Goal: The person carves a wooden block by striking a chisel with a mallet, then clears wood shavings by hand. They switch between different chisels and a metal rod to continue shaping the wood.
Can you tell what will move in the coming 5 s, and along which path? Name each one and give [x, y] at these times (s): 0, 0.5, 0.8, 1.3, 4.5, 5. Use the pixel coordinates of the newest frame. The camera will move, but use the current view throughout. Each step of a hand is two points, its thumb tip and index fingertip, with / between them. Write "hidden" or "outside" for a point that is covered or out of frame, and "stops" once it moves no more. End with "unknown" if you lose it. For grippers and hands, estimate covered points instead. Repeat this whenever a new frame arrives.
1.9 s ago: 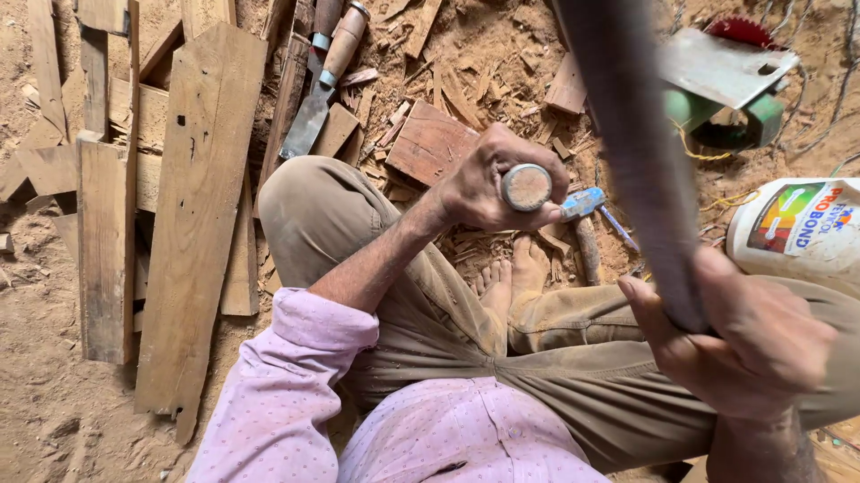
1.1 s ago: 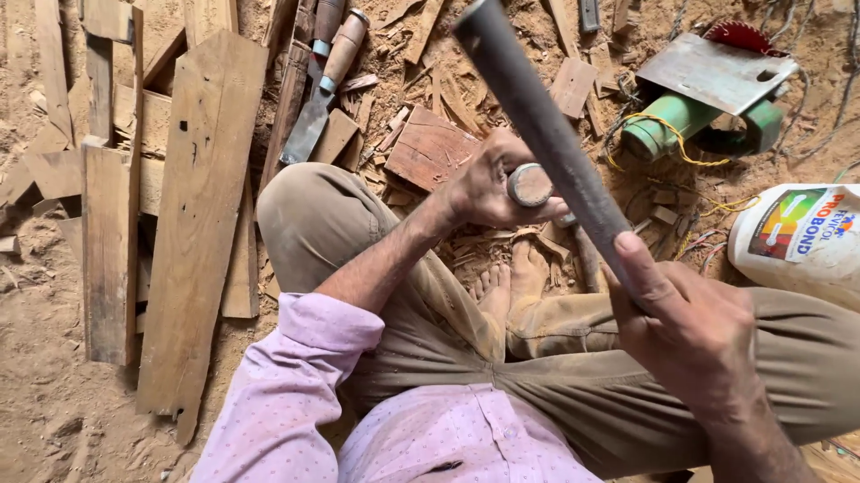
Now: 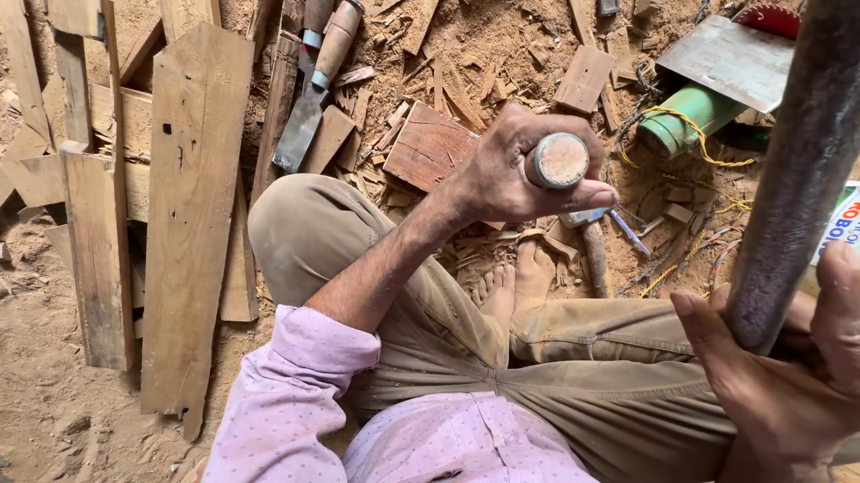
thick grey metal rod: [800, 168] [801, 172] [645, 151] [572, 159] hidden hidden
flat chisel with pale wooden handle: [554, 164] [555, 156] [556, 146] [537, 170] [465, 53] [465, 53]
narrow chisel with dark wooden handle: [309, 42] [309, 42] [309, 42] [309, 42] [309, 42] outside
left hand: [610, 202]/[591, 180] [608, 191]/[599, 165] [600, 183]/[600, 151] [577, 207]/[582, 180] outside outside
right hand: [701, 316]/[825, 274] [702, 314]/[829, 273] [690, 285]/[754, 216] [642, 276]/[637, 215] unknown

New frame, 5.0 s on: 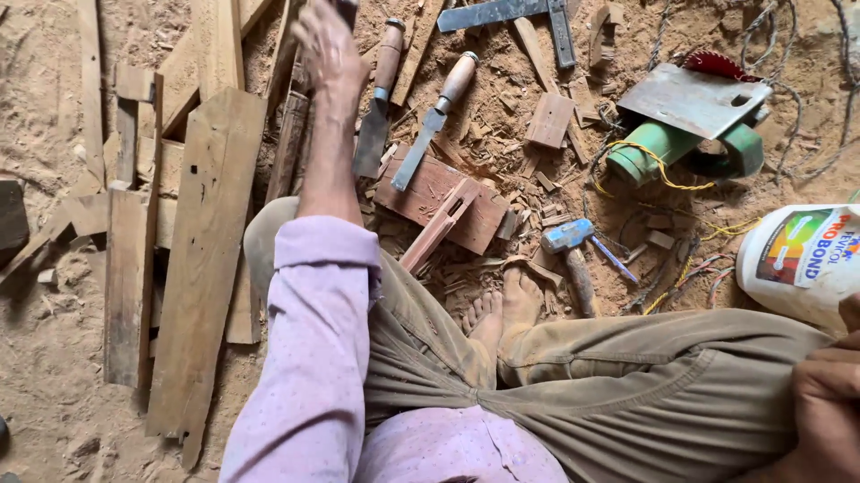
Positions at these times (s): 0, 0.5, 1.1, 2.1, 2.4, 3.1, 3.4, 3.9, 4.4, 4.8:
thick grey metal rod: hidden [850, 438] [814, 378] [555, 205] [510, 223] outside outside outside [792, 354] [403, 314]
narrow chisel with dark wooden handle: [343, 20] [423, 135] [447, 171] [521, 231] [511, 230] [467, 269] [459, 218] [457, 222] [438, 232] [426, 267]
left hand: [340, 56]/[314, 5] [455, 155]/[429, 99] [475, 187]/[472, 171] [513, 280]/[533, 246] [518, 281]/[536, 245] [485, 314]/[487, 298] [505, 239]/[513, 222] [496, 240]/[487, 232] [470, 238]/[469, 235] [459, 309]/[463, 300]

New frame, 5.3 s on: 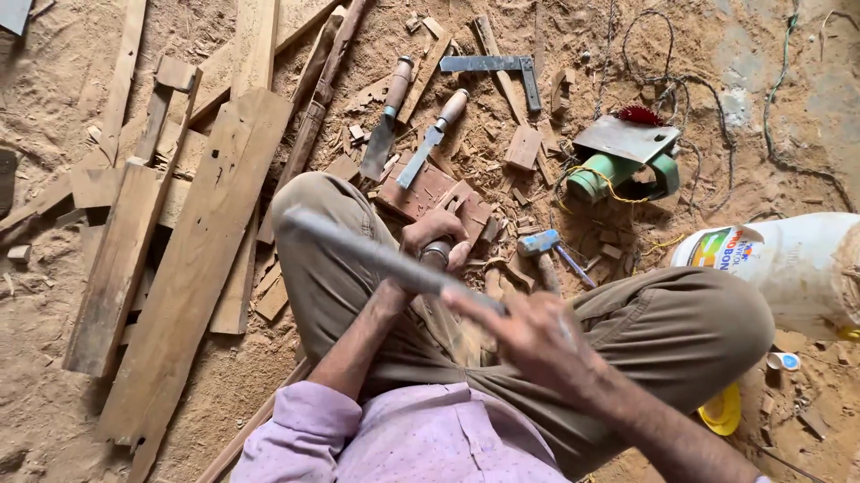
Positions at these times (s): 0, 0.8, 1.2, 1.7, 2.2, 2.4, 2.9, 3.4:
thick grey metal rod: [396, 266] [763, 141] [779, 240] [768, 211] [763, 208] [762, 205] [770, 250] [756, 203]
narrow chisel with dark wooden handle: [435, 255] [578, 93] [553, 113] [559, 115] [542, 83] [518, 108] [549, 128] [559, 65]
left hand: [466, 241]/[459, 235] [593, 95]/[572, 111] [584, 116]/[571, 114] [567, 97]/[570, 115] [549, 81]/[555, 85] [520, 111]/[543, 105] [558, 147]/[572, 144] [565, 64]/[575, 74]
right hand: [481, 318]/[447, 299] [736, 214]/[762, 170] [811, 311]/[802, 352] [802, 317]/[810, 356] [801, 298]/[813, 340] [792, 286]/[801, 325] [787, 295]/[810, 328] [790, 293]/[801, 329]

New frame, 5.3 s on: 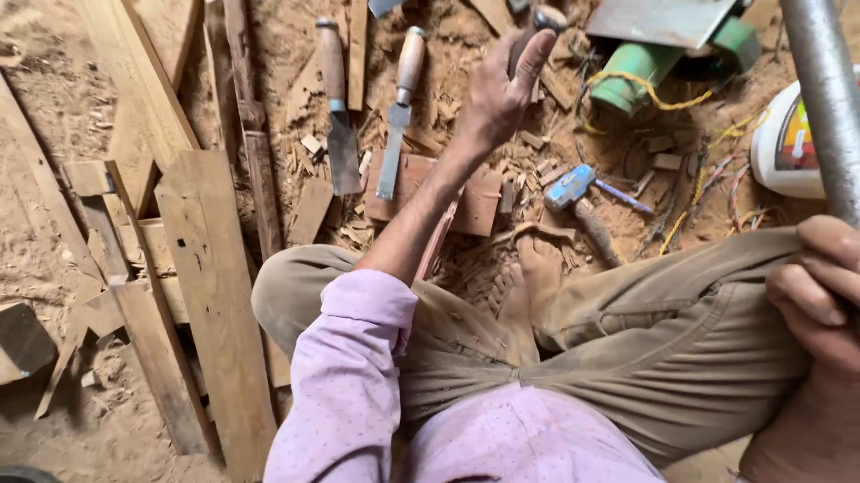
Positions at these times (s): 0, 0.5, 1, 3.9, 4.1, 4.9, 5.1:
thick grey metal rod: hidden hidden [823, 102] hidden [773, 203] [472, 187] [566, 208]
flat chisel with pale wooden handle: [399, 114] [399, 114] [399, 114] [448, 224] [453, 218] [465, 210] [468, 198]
narrow chisel with dark wooden handle: [524, 51] [412, 19] [374, 72] [355, 149] stops
left hand: [542, 52]/[543, 46] [423, 7]/outside [375, 87]/[344, 41] [490, 228]/[482, 224] [492, 225]/[485, 222] [496, 224]/[493, 214] [501, 210]/[494, 203]

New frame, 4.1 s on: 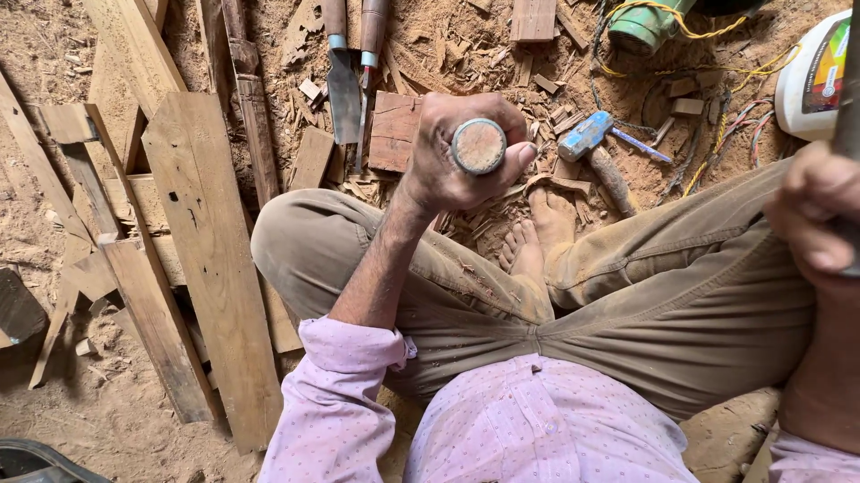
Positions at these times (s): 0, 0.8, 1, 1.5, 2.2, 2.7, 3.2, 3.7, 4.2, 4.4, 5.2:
thick grey metal rod: [851, 114] [501, 107] [630, 109] [517, 110] [614, 105] [727, 87] [731, 91] [728, 93] [728, 96] stops
flat chisel with pale wooden handle: [477, 149] [490, 141] [495, 126] [485, 123] [481, 126] [473, 149] [482, 145] [496, 147] [494, 149] [497, 149] [491, 164]
left hand: [529, 146]/[519, 144] [529, 150]/[526, 139] [535, 133]/[526, 126] [534, 139]/[529, 114] [525, 138]/[519, 128] [523, 155]/[504, 144] [534, 151]/[513, 142] [542, 151]/[521, 143] [542, 155]/[522, 144] [545, 156]/[525, 144] [537, 171]/[516, 157]
right hand: [823, 167]/[811, 214] [640, 213]/[589, 156] [656, 218]/[685, 167] [663, 204]/[614, 158] [646, 225]/[700, 180] [672, 227]/[757, 159] [669, 211]/[747, 137] [668, 208]/[737, 143] [665, 201]/[718, 138] [665, 202]/[717, 132] [667, 208]/[729, 155]

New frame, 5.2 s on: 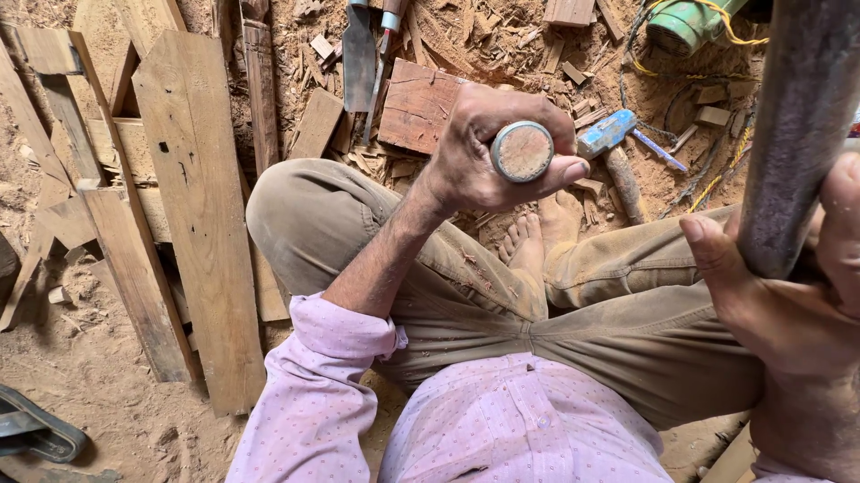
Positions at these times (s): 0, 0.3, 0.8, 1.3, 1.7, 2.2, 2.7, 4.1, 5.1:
thick grey metal rod: [801, 121] [773, 122] [539, 121] [627, 119] [831, 202] [822, 188] [825, 191] [597, 125] [674, 119]
flat chisel with pale wooden handle: [520, 153] [518, 150] [515, 152] [529, 133] [497, 139] [500, 143] [496, 134] [483, 119] [530, 139]
left hand: [583, 172]/[562, 153] [578, 170]/[563, 150] [555, 176]/[560, 134] [571, 155]/[564, 133] [563, 152]/[542, 140] [564, 152]/[542, 143] [559, 143]/[538, 132] [543, 134]/[538, 95] [566, 183]/[574, 142]
right hand: [711, 228]/[794, 181] [705, 238]/[748, 222] [694, 244]/[661, 188] [679, 238]/[688, 215] [733, 236]/[744, 285] [725, 230]/[738, 287] [727, 231]/[735, 280] [717, 249]/[718, 182] [687, 238]/[713, 185]

